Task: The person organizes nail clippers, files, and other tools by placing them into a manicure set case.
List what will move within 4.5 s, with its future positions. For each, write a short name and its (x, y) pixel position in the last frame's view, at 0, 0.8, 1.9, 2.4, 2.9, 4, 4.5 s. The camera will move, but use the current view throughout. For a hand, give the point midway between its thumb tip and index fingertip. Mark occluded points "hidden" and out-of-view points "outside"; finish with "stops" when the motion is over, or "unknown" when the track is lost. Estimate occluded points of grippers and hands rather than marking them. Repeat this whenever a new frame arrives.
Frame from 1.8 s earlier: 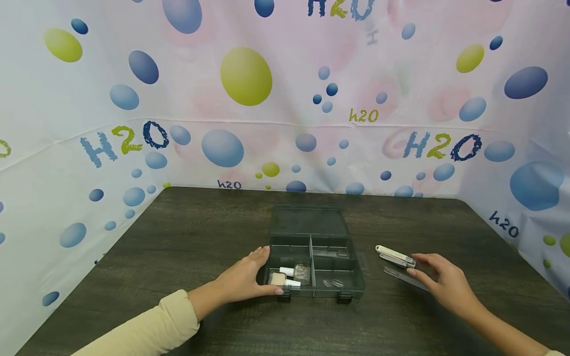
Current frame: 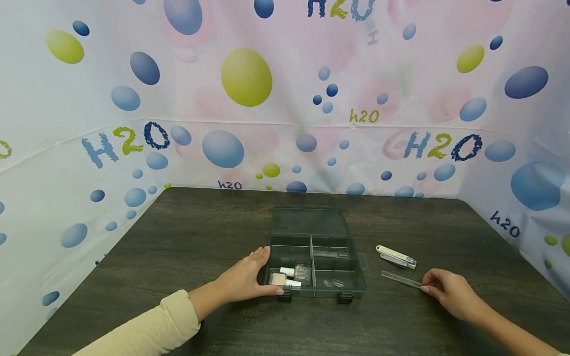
clear glass nail file: (404, 280) (396, 273) (357, 249) (335, 253) stops
right hand: (423, 289) (414, 281) (373, 255) (349, 254) (343, 258) (341, 257) (361, 245)

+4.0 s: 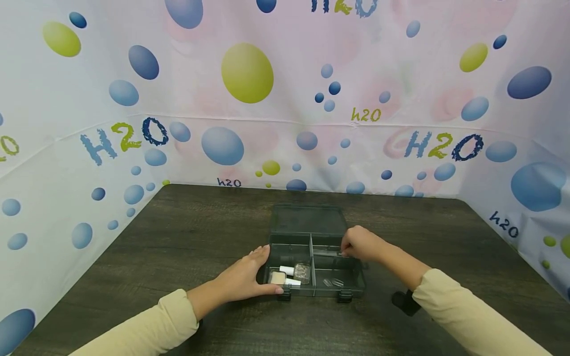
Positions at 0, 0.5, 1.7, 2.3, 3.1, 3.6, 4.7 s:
small silver nail clipper: hidden hidden (393, 260) (392, 259) (389, 262) (384, 251) (341, 238)
right hand: (341, 256) (361, 244) (404, 268) (401, 270) (398, 271) (394, 258) (349, 243)

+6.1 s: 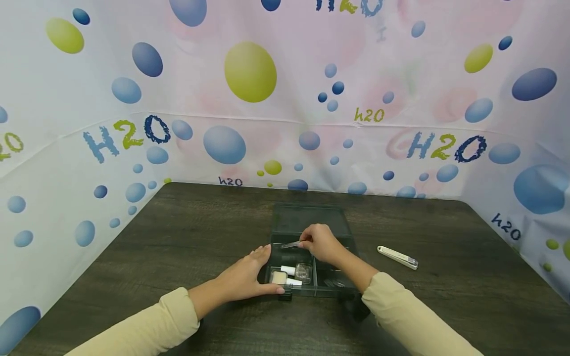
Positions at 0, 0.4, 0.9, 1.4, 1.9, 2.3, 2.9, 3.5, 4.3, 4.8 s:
right hand: (298, 246) (298, 250) (301, 253) (296, 238) (313, 232) (333, 231) (366, 240) (392, 244) (413, 257) (414, 264)

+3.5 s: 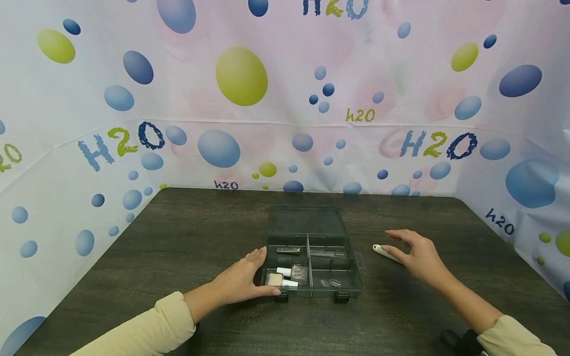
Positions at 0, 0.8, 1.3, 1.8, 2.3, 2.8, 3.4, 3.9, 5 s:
large cream nail clipper: (386, 252) (386, 252) (392, 255) (393, 255) (393, 255) (392, 258) (389, 254) (371, 243) (310, 240)
right hand: (385, 242) (408, 254) (409, 262) (408, 265) (408, 267) (408, 270) (405, 260) (387, 248) (326, 243)

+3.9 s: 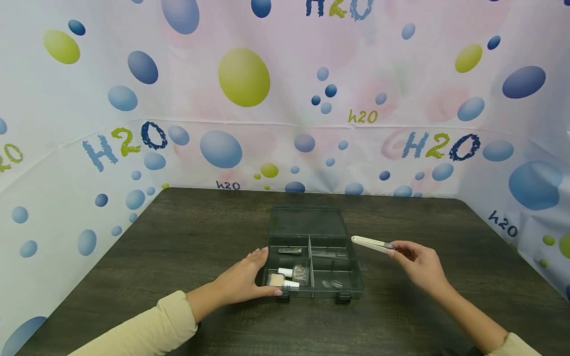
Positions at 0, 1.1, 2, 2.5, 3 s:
large cream nail clipper: (372, 244) (313, 241) (288, 251) (285, 252) (285, 255)
right hand: (389, 249) (328, 244) (299, 248) (297, 254) (301, 256)

